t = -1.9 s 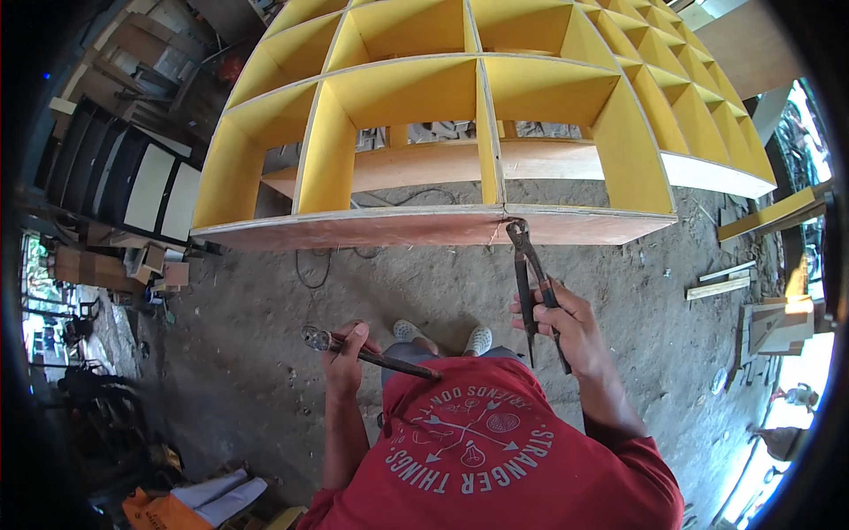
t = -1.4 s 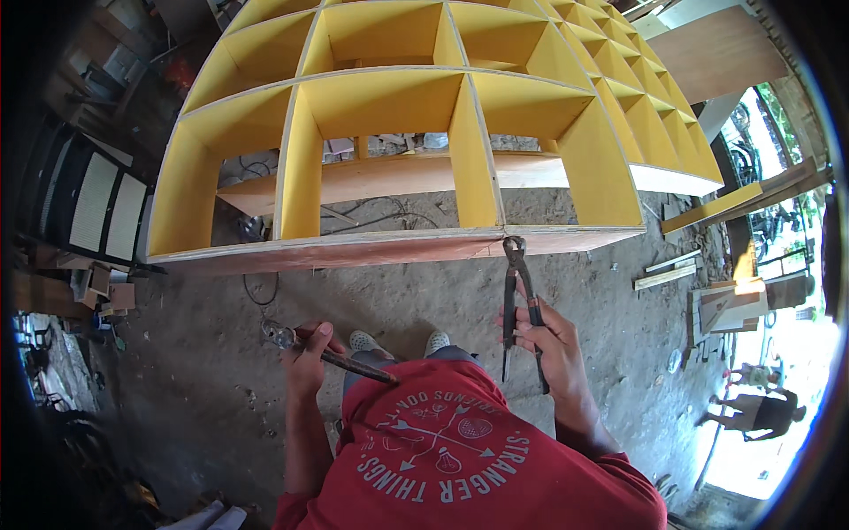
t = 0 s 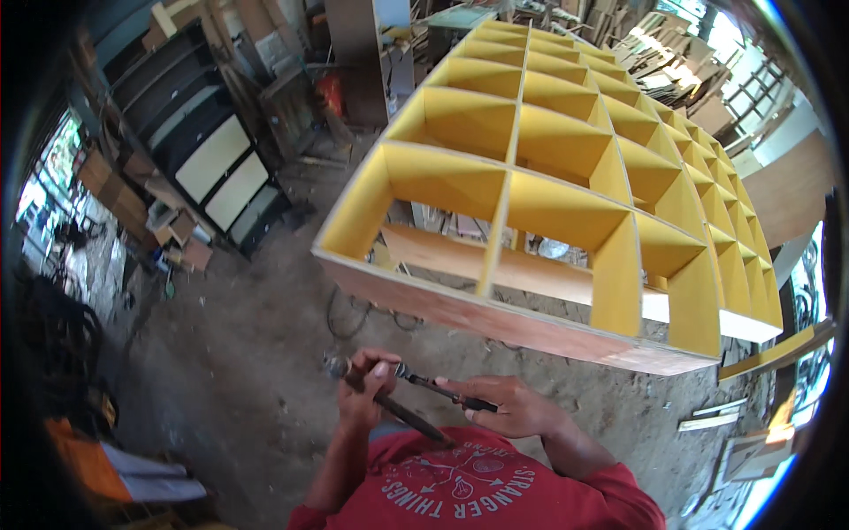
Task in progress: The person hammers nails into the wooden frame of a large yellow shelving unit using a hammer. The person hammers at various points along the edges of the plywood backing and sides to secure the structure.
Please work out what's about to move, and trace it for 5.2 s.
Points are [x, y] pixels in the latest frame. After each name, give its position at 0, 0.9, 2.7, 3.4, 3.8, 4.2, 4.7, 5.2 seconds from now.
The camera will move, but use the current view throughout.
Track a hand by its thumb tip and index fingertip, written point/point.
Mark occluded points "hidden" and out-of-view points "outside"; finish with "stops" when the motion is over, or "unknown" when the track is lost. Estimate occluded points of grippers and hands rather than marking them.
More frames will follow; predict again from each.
ball-peen hammer: [378, 395] [223, 220] [435, 102] [422, 77] [379, 83] [356, 90] [353, 124] [361, 393]
metal pincers: [442, 388] [321, 225] [448, 114] [448, 114] [448, 114] [448, 114] hidden hidden
bunch of small nails: hidden hidden hidden [409, 74] [353, 89] [336, 95] hidden hidden
left hand: [380, 366]/[388, 361] [223, 203]/[223, 207] [433, 96]/[432, 102] [408, 73]/[416, 73] [356, 84]/[364, 84] [334, 94]/[341, 93] [341, 117]/[343, 120] [369, 200]/[374, 196]
right hand: [470, 414]/[442, 377] [313, 234]/[321, 214] [420, 101]/[424, 109] [402, 78]/[407, 81] [359, 90]/[361, 91] [334, 98]/[338, 100] [322, 135]/[333, 137] [334, 357]/[352, 352]

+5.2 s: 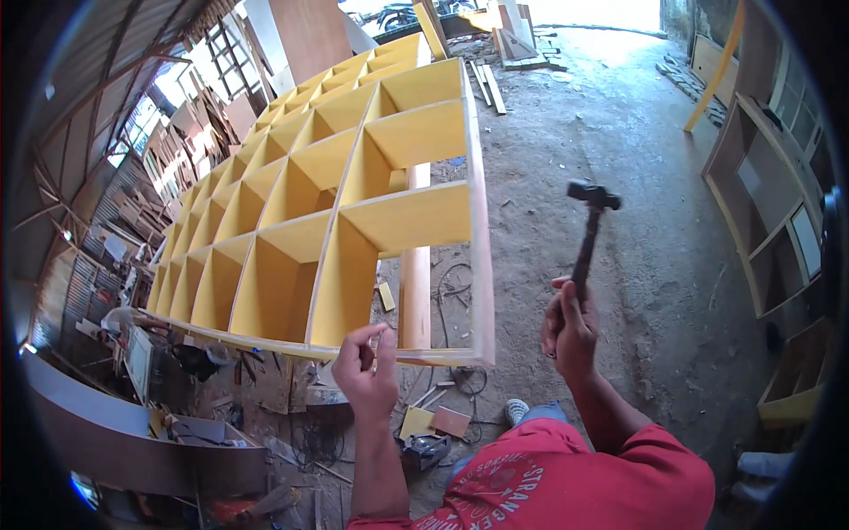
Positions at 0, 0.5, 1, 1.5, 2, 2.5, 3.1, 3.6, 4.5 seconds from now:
ball-peen hammer: [589, 238] [557, 207] [492, 150] [506, 169] [499, 168] [476, 166] [500, 141] [516, 122] [504, 156]
left hand: [387, 336]/[381, 333] [381, 305]/[379, 311] [409, 200]/[403, 206] [406, 201]/[400, 207] [404, 205]/[398, 210] [403, 206]/[397, 211] [469, 153]/[464, 151] [513, 144]/[508, 146] [463, 137]/[465, 139]
right hand: [574, 288]/[558, 286] [557, 230]/[547, 244] [498, 167]/[493, 181] [495, 180]/[488, 187] [494, 181]/[490, 187] [486, 181]/[488, 188] [504, 164]/[503, 162] [516, 145]/[517, 143] [507, 174]/[508, 173]

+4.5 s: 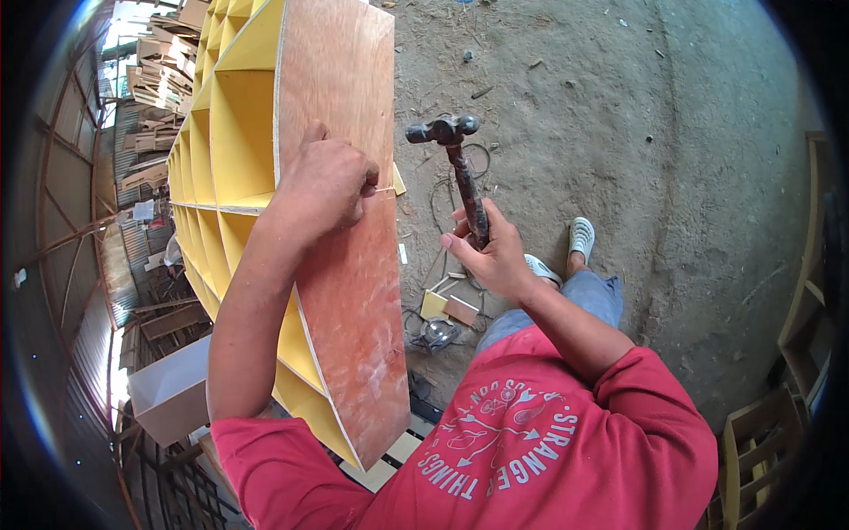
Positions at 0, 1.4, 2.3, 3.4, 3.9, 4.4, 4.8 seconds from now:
ball-peen hammer: [460, 170] [437, 194] [447, 210] [411, 217] [442, 199] [435, 186] [388, 189]
bunch of small nails: hidden hidden hidden hidden hidden [422, 278] [399, 253]
left hand: [352, 190]/[358, 187] [356, 184]/[356, 185] [360, 170]/[355, 158] [310, 132]/[306, 135] [272, 136]/[261, 127] [419, 275]/[449, 239] [410, 256]/[424, 226]
right hand: [447, 241]/[459, 217] [441, 243]/[444, 245] [435, 253]/[436, 256] [422, 257]/[429, 256] [434, 248]/[446, 245] [435, 298]/[448, 248] [423, 283]/[421, 233]

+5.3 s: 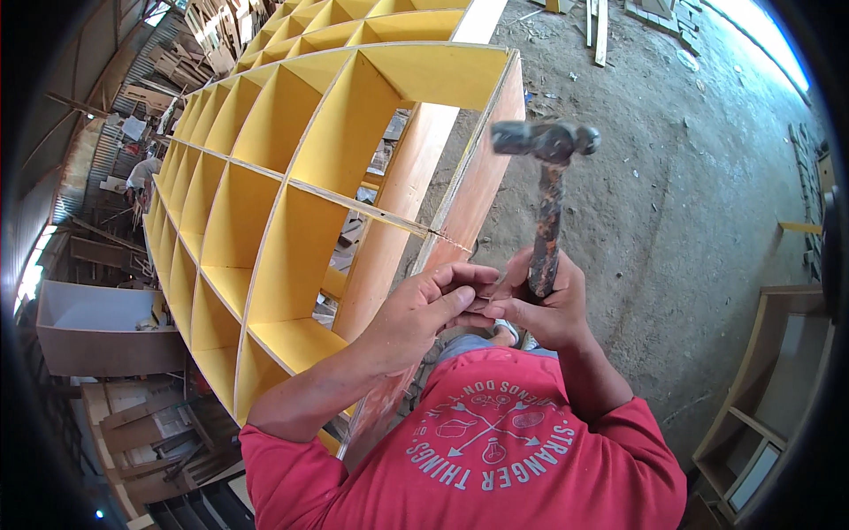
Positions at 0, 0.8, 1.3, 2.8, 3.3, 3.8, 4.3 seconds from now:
ball-peen hammer: [549, 192] [529, 134] [452, 122] [540, 62] [565, 121] [556, 56] [548, 48]
left hand: [475, 293]/[491, 276] [378, 178]/[373, 184] [407, 168]/[399, 169] [409, 177]/[400, 174] [431, 92]/[430, 91] [470, 49]/[469, 48] [496, 71]/[501, 68]
right hand: [490, 308]/[509, 275] [482, 215]/[498, 191] [457, 200]/[462, 182] [514, 128]/[514, 108] [544, 149]/[541, 146] [513, 91]/[524, 81] [513, 89]/[521, 79]

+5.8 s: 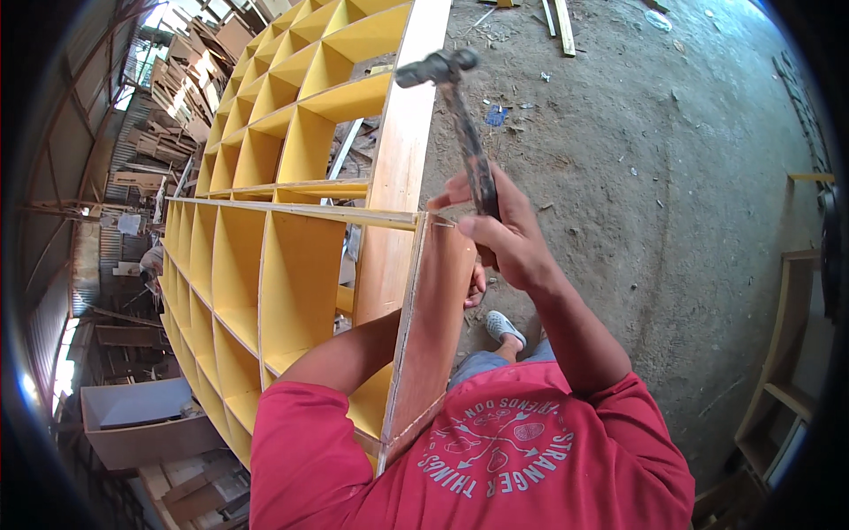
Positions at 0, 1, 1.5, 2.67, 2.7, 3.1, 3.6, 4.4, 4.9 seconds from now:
ball-peen hammer: [462, 126] [540, 153] [483, 273] [481, 279] [513, 285] [455, 261] [460, 254] [470, 180] [488, 193]
left hand: [445, 255]/[470, 271] [443, 258]/[469, 268] [444, 270]/[468, 277] [442, 270]/[469, 271] [442, 272]/[469, 272] [441, 269]/[469, 267] [446, 263]/[475, 258] [460, 274]/[481, 262] [459, 269]/[480, 269]
right hand: [448, 216]/[455, 188] [504, 223]/[496, 219] [473, 309]/[462, 305] [462, 303]/[460, 297] [469, 307]/[466, 299] [468, 299]/[467, 300] [464, 295]/[468, 278] [472, 241]/[467, 225] [487, 245]/[487, 232]

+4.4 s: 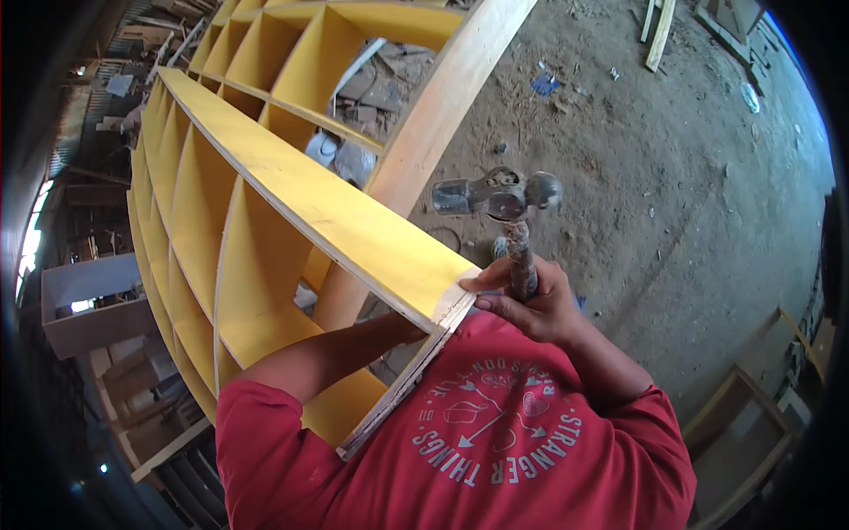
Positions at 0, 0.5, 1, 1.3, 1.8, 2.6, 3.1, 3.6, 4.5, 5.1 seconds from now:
ball-peen hammer: [513, 228] [520, 228] [793, 304] hidden hidden [588, 223] [557, 233] [579, 253] [569, 279] [552, 273]
bunch of small nails: hidden hidden hidden hidden [501, 346] [553, 283] hidden hidden hidden hidden
thin steel nail: hidden hidden hidden hidden hidden [568, 273] [531, 271] [501, 269] [497, 267] [494, 266]
left hand: [450, 293]/[475, 279] [451, 289]/[471, 290] [367, 296]/[350, 294] [462, 438]/[450, 429] [493, 334]/[501, 327] [542, 284]/[537, 266] [525, 297]/[528, 290] [498, 274]/[500, 268] [493, 266]/[495, 261] [488, 267]/[490, 262]
right hand: [483, 307]/[486, 281] [494, 291]/[499, 274] [705, 340]/[704, 319] unknown

